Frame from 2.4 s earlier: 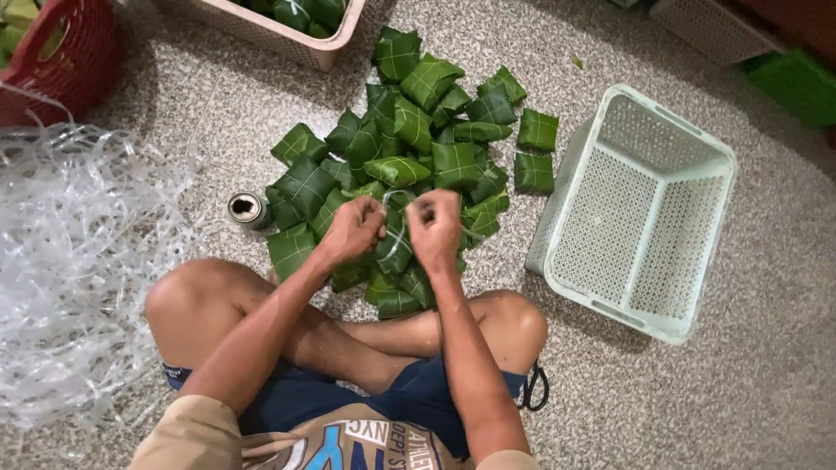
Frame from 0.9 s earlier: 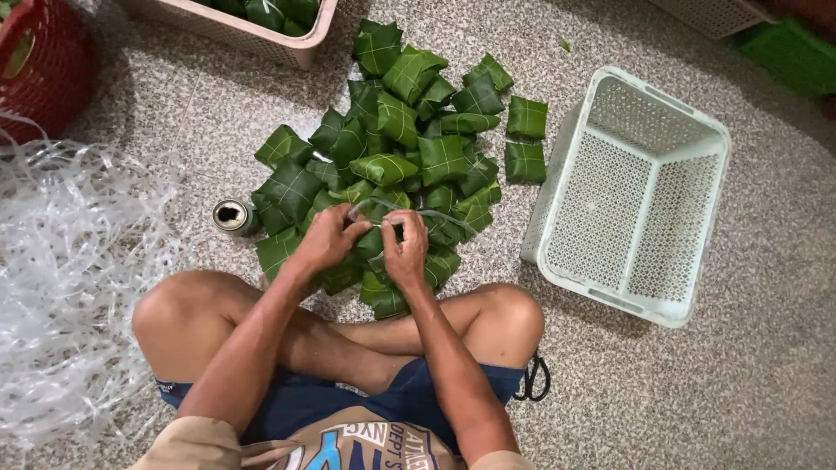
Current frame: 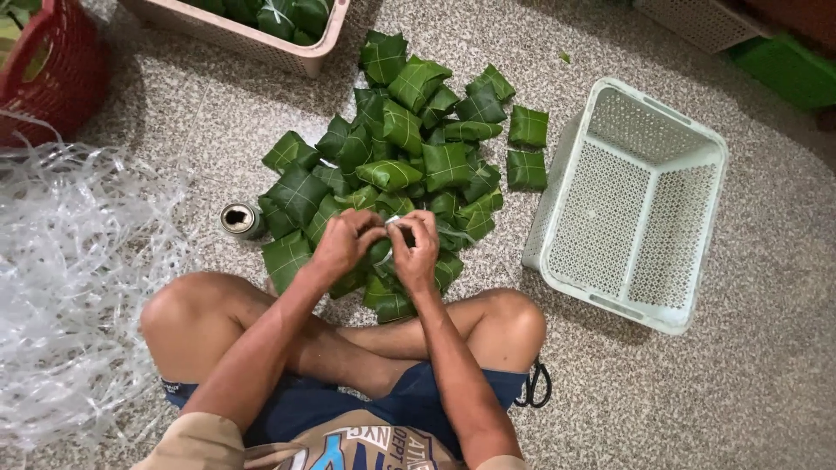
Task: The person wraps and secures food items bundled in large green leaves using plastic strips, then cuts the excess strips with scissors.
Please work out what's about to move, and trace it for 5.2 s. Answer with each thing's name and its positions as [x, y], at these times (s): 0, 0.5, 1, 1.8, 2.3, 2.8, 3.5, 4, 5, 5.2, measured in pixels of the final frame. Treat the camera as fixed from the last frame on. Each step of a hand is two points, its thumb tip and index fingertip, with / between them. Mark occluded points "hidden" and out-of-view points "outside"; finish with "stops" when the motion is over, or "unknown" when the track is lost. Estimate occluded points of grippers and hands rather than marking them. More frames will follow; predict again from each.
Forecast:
black-handled scissors: [536, 385] [536, 385] [536, 385] [536, 385] [536, 385] [536, 385] [534, 393] [503, 314] [428, 301] [416, 303]
translucent white plastic strip: [392, 223] [387, 234] [387, 237] [388, 240] [396, 237] [426, 236] [404, 193] [391, 176] [327, 159] [327, 159]
left hand: [385, 236]/[381, 229] [384, 236]/[381, 226] [384, 236]/[375, 229] [383, 230]/[376, 239] [378, 240]/[375, 246] [415, 237]/[407, 210] [404, 204]/[400, 209] [410, 211]/[410, 207] [410, 260]/[396, 216] [394, 268]/[390, 224]
right hand: [390, 225]/[394, 226] [386, 234]/[387, 230] [385, 239]/[388, 238] [388, 232]/[388, 229] [408, 225]/[410, 216] [578, 335]/[584, 349] [524, 399]/[530, 400] [481, 315]/[504, 293] [452, 299]/[411, 311] [434, 296]/[398, 317]

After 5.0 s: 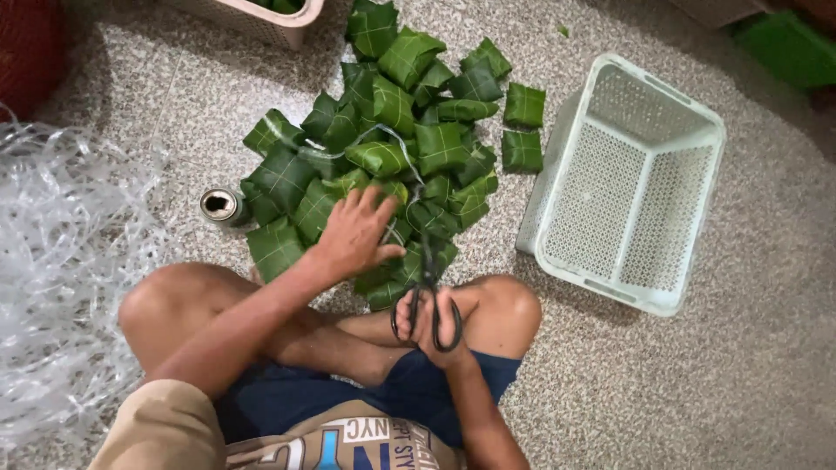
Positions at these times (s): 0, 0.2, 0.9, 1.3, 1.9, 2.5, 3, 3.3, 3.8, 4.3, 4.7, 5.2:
black-handled scissors: [427, 294] [413, 295] [395, 303] [395, 284] [400, 283] [404, 275] [447, 272] [444, 257] [423, 245] [427, 249] [427, 254] [423, 259]
left hand: [407, 249]/[391, 203] [390, 257]/[385, 210] [376, 270]/[372, 212] [373, 270]/[373, 214] [368, 262]/[382, 210] [399, 239]/[395, 234] [394, 229]/[393, 207] [393, 270]/[383, 224] [380, 255]/[366, 220] [389, 268]/[377, 211] [394, 265]/[385, 223] [393, 245]/[393, 222]
right hand: [450, 289]/[406, 300] [431, 286]/[394, 307] [411, 293]/[380, 316] [394, 281]/[383, 291] [404, 286]/[391, 297] [419, 271]/[387, 281] [454, 282]/[425, 270] [416, 246]/[444, 243] [390, 248]/[425, 240] [403, 244]/[426, 243] [403, 251]/[421, 246] [399, 254]/[420, 245]

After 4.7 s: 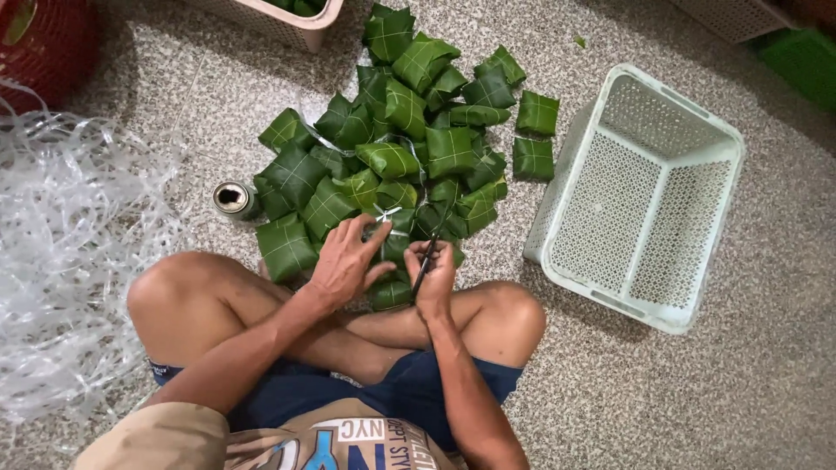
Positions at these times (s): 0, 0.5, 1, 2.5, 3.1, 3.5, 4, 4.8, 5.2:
green leaf bundle tied with white strip: [395, 235] [394, 245] [373, 252] [387, 234] [385, 243] [385, 248] [387, 243] [392, 237] [393, 237]
black-handled scissors: [428, 255] [424, 260] [418, 250] [415, 234] [401, 228] [410, 221] [426, 228] [407, 281] [408, 276]
left hand: [397, 265]/[388, 224] [396, 245]/[396, 223] [379, 240]/[378, 214] [380, 263]/[386, 207] [386, 231]/[383, 229] [386, 224]/[389, 218] [380, 220]/[374, 215] [386, 217]/[377, 217] [388, 229]/[379, 226]
right hand: [406, 252]/[424, 248] [402, 255]/[423, 247] [394, 249]/[413, 241] [398, 239]/[409, 225] [390, 239]/[403, 220] [396, 228]/[408, 211] [404, 229]/[421, 223] [424, 270]/[392, 294] [422, 262]/[391, 287]

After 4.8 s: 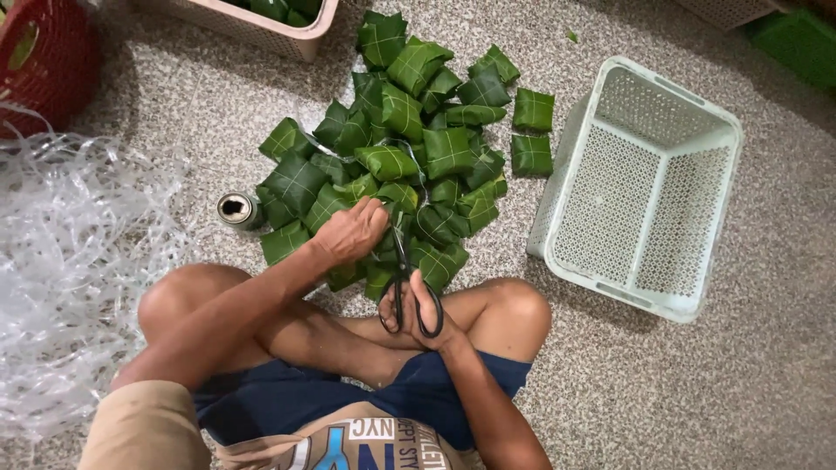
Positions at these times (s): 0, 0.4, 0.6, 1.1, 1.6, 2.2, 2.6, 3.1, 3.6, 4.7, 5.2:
green leaf bundle tied with white strip: [389, 238] [391, 237] [389, 238] [395, 233] [401, 235] [392, 233] [392, 229] [390, 230] [391, 232] [378, 253] [382, 254]
black-handled scissors: [406, 281] [407, 275] [408, 283] [407, 280] [465, 259] [426, 284] [404, 294] [416, 287] [404, 278] [407, 304] [404, 292]
left hand: [382, 218]/[374, 218] [385, 230]/[376, 227] [381, 224]/[373, 223] [384, 229]/[377, 228] [396, 281]/[392, 223] [379, 227]/[368, 217] [386, 240]/[372, 230] [369, 232]/[364, 233] [375, 243]/[369, 244] [389, 232]/[378, 225] [374, 231]/[374, 223]
right hand: [422, 268]/[392, 293] [420, 260]/[391, 287] [420, 273]/[391, 299] [418, 264]/[388, 293] [484, 259]/[443, 258] [444, 271]/[406, 291] [410, 285]/[389, 310] [401, 284]/[416, 323] [394, 259]/[394, 301] [426, 292]/[387, 317] [416, 279]/[382, 310]

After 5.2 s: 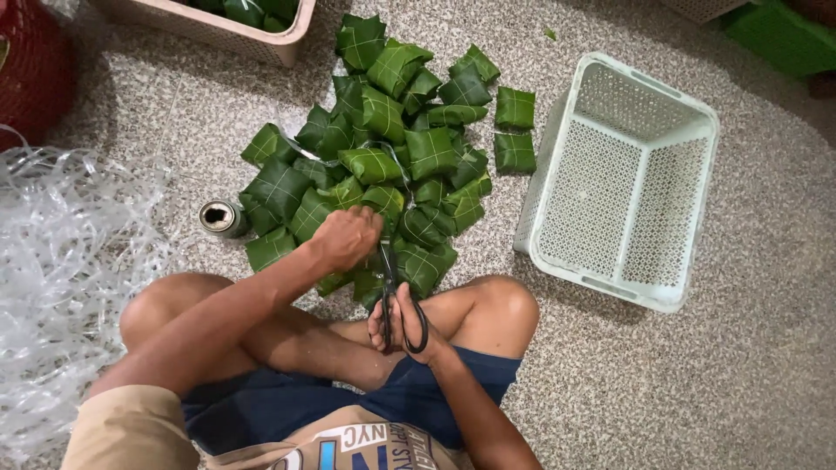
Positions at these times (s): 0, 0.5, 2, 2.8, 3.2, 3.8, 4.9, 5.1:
green leaf bundle tied with white strip: [372, 257] [391, 246] [551, 248] stops
black-handled scissors: [395, 295] [413, 276] [528, 364] [525, 383] stops
square green leaf packet: hidden hidden hidden [347, 238] [328, 211] [370, 253] [366, 259] [366, 259]
square green leaf packet: [426, 265] [426, 265] [426, 265] [396, 262] [364, 262] [359, 283] hidden hidden
left hand: [364, 235]/[364, 227] [379, 247]/[367, 238] [436, 230]/[430, 212] [343, 266]/[326, 216] [306, 182]/[328, 186] [362, 266]/[372, 226] [163, 189]/[161, 189] [149, 186]/[146, 185]
right hand: [407, 282]/[374, 313] [429, 266]/[396, 290] [520, 367]/[526, 352] [395, 286]/[417, 243] [352, 282]/[384, 241] [427, 239]/[416, 233] [431, 265]/[435, 257] [433, 265]/[435, 259]

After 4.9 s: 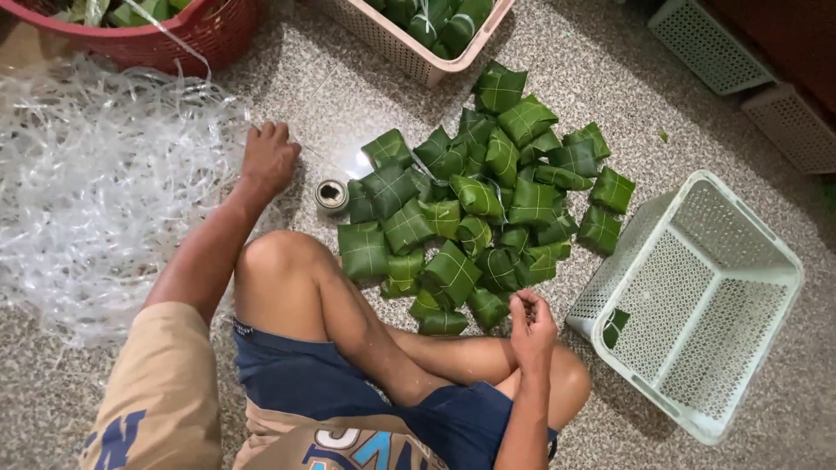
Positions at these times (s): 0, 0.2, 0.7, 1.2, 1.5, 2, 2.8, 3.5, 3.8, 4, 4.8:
square green leaf packet: [451, 274] [451, 274] [451, 274] [451, 274] [451, 274] [451, 274] [464, 277] [449, 321] [461, 298] [463, 287] [487, 326]
long translucent plastic strip: hidden [299, 147] [333, 255] [334, 271] [375, 291] [554, 420] [475, 357] [480, 347] [451, 345] [433, 342] [485, 316]
left hand: [295, 153]/[292, 153] [292, 148]/[289, 146] [323, 247]/[326, 244] [137, 202]/[140, 191] [386, 354]/[401, 349] [376, 375]/[369, 373] [479, 277]/[453, 257] [463, 315]/[457, 290] [454, 302]/[461, 279] [458, 291]/[464, 264] [486, 338]/[491, 293]
right hand: [514, 300]/[518, 294] [517, 302]/[519, 297] [316, 296]/[330, 235] [554, 407]/[536, 401] [455, 346]/[394, 336] outside [480, 275]/[472, 283] [464, 345]/[464, 347] [437, 363]/[436, 363] [422, 382]/[421, 382] [493, 278]/[494, 281]

